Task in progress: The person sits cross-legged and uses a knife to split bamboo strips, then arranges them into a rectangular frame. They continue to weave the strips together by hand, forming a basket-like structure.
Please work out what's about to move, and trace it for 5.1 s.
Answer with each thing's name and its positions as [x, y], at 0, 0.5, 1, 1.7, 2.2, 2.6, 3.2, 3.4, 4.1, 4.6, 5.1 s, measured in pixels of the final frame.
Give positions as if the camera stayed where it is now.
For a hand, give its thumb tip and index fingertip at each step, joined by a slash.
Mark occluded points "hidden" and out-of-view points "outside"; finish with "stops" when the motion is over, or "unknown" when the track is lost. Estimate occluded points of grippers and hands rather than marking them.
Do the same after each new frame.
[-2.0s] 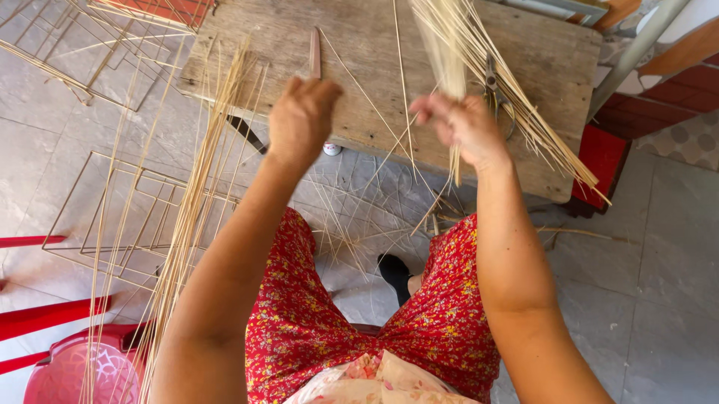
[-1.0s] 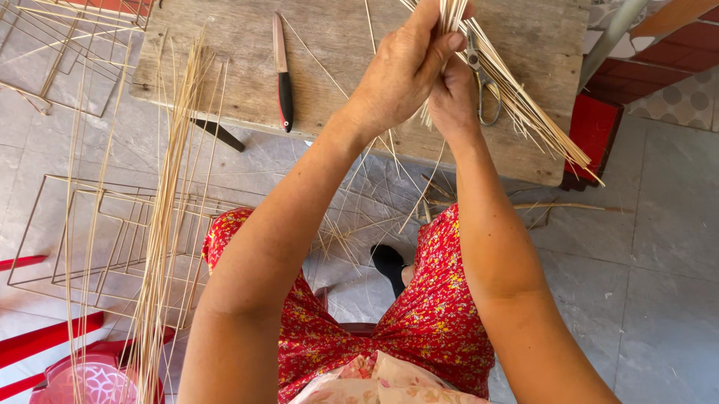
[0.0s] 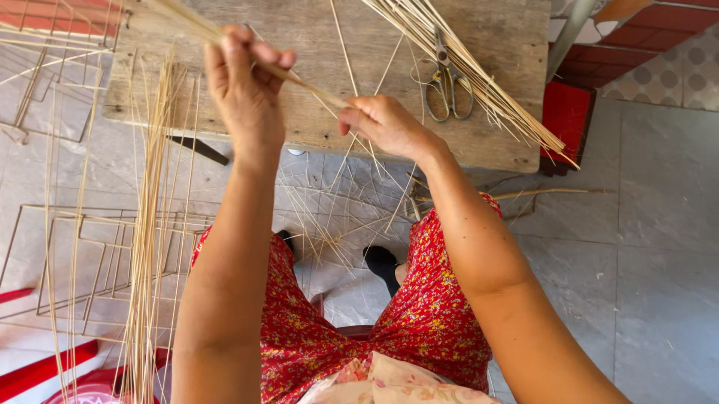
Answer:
short bundle of bamboo strips: [213, 36] [132, 41] [191, 53] [155, 48] [238, 24] [262, 24] [325, 10] [327, 12] [249, 29] [244, 73] [260, 97]
left hand: [229, 37]/[251, 36] [173, 55]/[194, 45] [235, 72]/[253, 66] [206, 77]/[221, 75] [272, 67]/[285, 60] [292, 69]/[299, 63] [311, 78]/[314, 77] [315, 82]/[313, 86] [265, 73]/[286, 72] [243, 98]/[268, 95] [255, 115]/[280, 120]
right hand: [339, 116]/[344, 133] [416, 51]/[401, 70] [342, 124]/[317, 98] [379, 91]/[370, 98] [318, 123]/[309, 97] [325, 117]/[320, 93] [325, 109]/[319, 109] [326, 107]/[321, 106] [305, 176]/[310, 187] [327, 248]/[333, 254] [313, 243]/[315, 252]

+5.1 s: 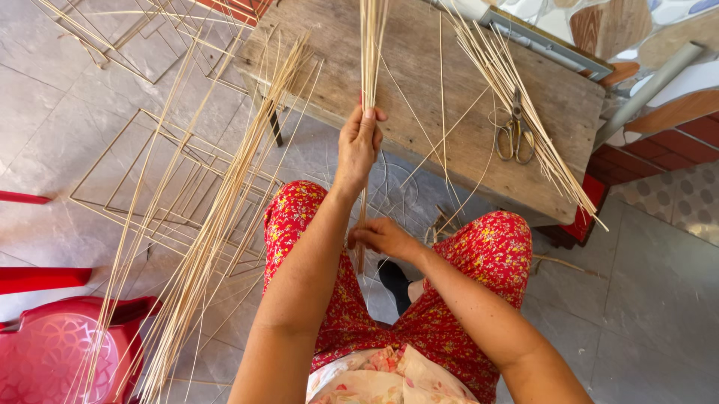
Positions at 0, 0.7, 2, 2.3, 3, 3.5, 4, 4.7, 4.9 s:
short bundle of bamboo strips: [368, 99] [410, 112] [453, 123] [467, 84] [414, 159] [428, 161] [460, 154] [478, 142] [475, 141]
thick bundle of long bamboo strips: [228, 191] [228, 191] [228, 191] [228, 191] [228, 191] [246, 186] [164, 159] [364, 113] [376, 111]
left hand: [368, 109]/[383, 120] [406, 144]/[412, 151] [381, 155]/[378, 141] [216, 167]/[200, 156] [221, 222]/[198, 216] [235, 223]/[228, 229] [121, 83]/[145, 97] [362, 75]/[338, 67] [369, 79]/[343, 67]
right hand: [354, 235]/[351, 245] [389, 186]/[385, 196] [455, 120]/[466, 130] [488, 99]/[480, 108] [401, 152]/[398, 154] [410, 150]/[409, 150] [455, 148]/[451, 145] [479, 145]/[476, 141] [478, 143]/[473, 139]

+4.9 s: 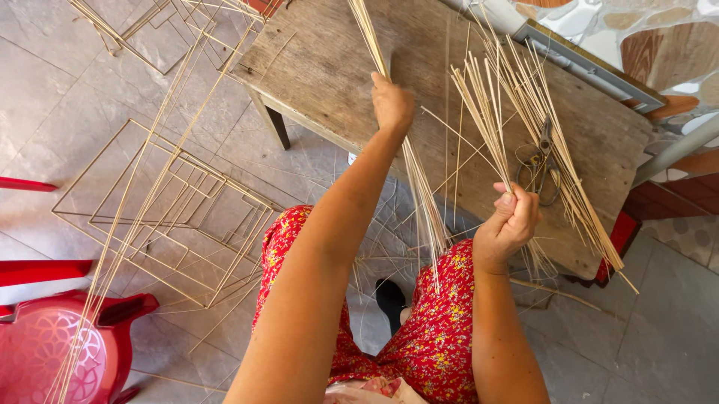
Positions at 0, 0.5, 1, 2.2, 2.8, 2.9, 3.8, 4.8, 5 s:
short bundle of bamboo strips: [508, 189] [511, 187] [504, 172] [494, 196] [492, 191] [492, 193] [431, 200] [337, 219] [344, 223]
thick bundle of long bamboo strips: [399, 123] [398, 103] [405, 116] stops
thin bunch of long bamboo strips: [149, 163] [149, 163] [149, 163] [160, 123] [329, 80] [331, 86] [359, 121] stops
rectangular bamboo box frame: [169, 209] [169, 209] [169, 209] [169, 209] [169, 209] [169, 209] [169, 209] [185, 234] [183, 231]
left hand: [396, 88]/[369, 72] [391, 88]/[387, 75] [146, 180]/[108, 176] [88, 8]/[103, 24] [314, 46]/[315, 47] [317, 51]/[315, 47] [148, 270]/[109, 258] [151, 285]/[165, 281] [140, 281]/[158, 272]
right hand: [510, 192]/[506, 184] [510, 191]/[503, 183] [508, 185]/[498, 177] [494, 196]/[490, 190] [495, 198]/[492, 190] [494, 197]/[490, 190] [367, 195]/[370, 197] [288, 223]/[296, 221] [299, 222]/[305, 220]

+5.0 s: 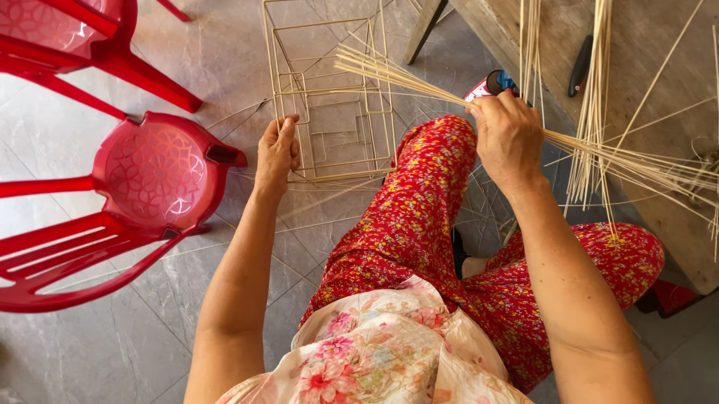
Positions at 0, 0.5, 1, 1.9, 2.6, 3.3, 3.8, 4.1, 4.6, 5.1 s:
short bundle of bamboo strips: [517, 123] [631, 146] outside outside outside outside [684, 258] [644, 234] [632, 229] [633, 230]
rectangular bamboo box frame: [333, 92] [347, 60] [478, 70] [559, 151] [529, 206] [522, 214] [506, 212] stops
left hand: [288, 119]/[299, 120] [286, 49]/[307, 45] outside [406, 178]/[435, 158] [428, 215]/[452, 213] [447, 220]/[468, 226] [448, 214]/[448, 218] [494, 79]/[481, 65] [535, 31]/[516, 10] [518, 11]/outside
right hand: [472, 107]/[474, 110] [633, 139]/[618, 138] outside outside outside/[704, 284] outside/[718, 299] [688, 260]/[669, 255] [650, 234]/[635, 230] [637, 227]/[624, 223] [635, 228]/[625, 224]

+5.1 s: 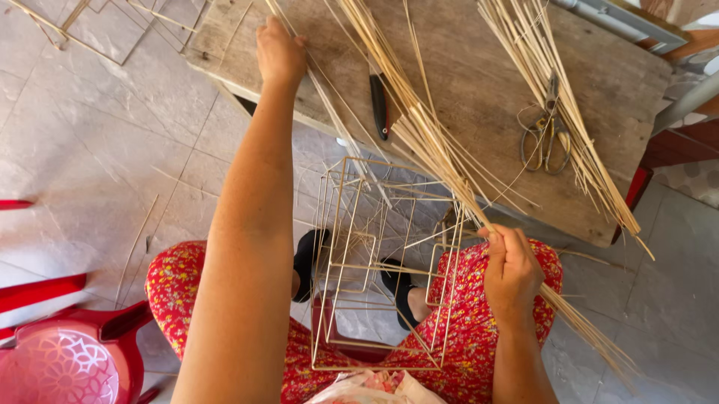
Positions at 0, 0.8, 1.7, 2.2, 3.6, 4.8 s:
short bundle of bamboo strips: [494, 233] [523, 265] [477, 309] [467, 320] [474, 330] [481, 312]
thin bunch of long bamboo strips: [309, 65] [383, 168] stops
rectangular bamboo box frame: [384, 260] [384, 260] [384, 260] [396, 260] [397, 256] [394, 247]
left hand: [298, 40]/[277, 27] [346, 155]/[363, 154] [317, 288]/[326, 255] [326, 299]/[330, 266] [316, 283]/[320, 274] [322, 267]/[324, 261]
right hand: [494, 232]/[486, 228] [529, 269]/[516, 266] [495, 320]/[485, 322] [452, 309]/[453, 305] [449, 312]/[449, 299] [462, 301]/[467, 291]

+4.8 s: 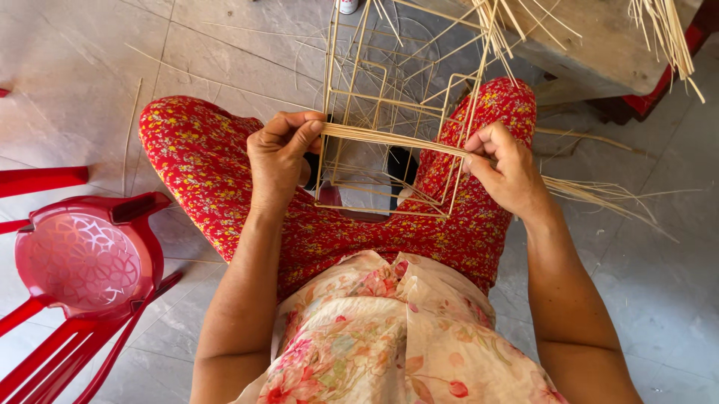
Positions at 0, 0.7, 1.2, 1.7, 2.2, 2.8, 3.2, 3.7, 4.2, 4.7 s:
short bundle of bamboo strips: [489, 159] [490, 158] [355, 133] [373, 133] [381, 136] [367, 132] stops
left hand: [317, 124]/[319, 118] [309, 127]/[306, 107] [311, 146]/[327, 130] [305, 125]/[336, 127] [312, 107]/[338, 129] [309, 106]/[334, 99] stops
right hand: [468, 158]/[474, 146] [463, 158]/[469, 154] [325, 126]/[331, 123] [322, 124]/[324, 119] [324, 128]/[334, 118] [477, 146]/[484, 140] [471, 150]/[480, 144] stops

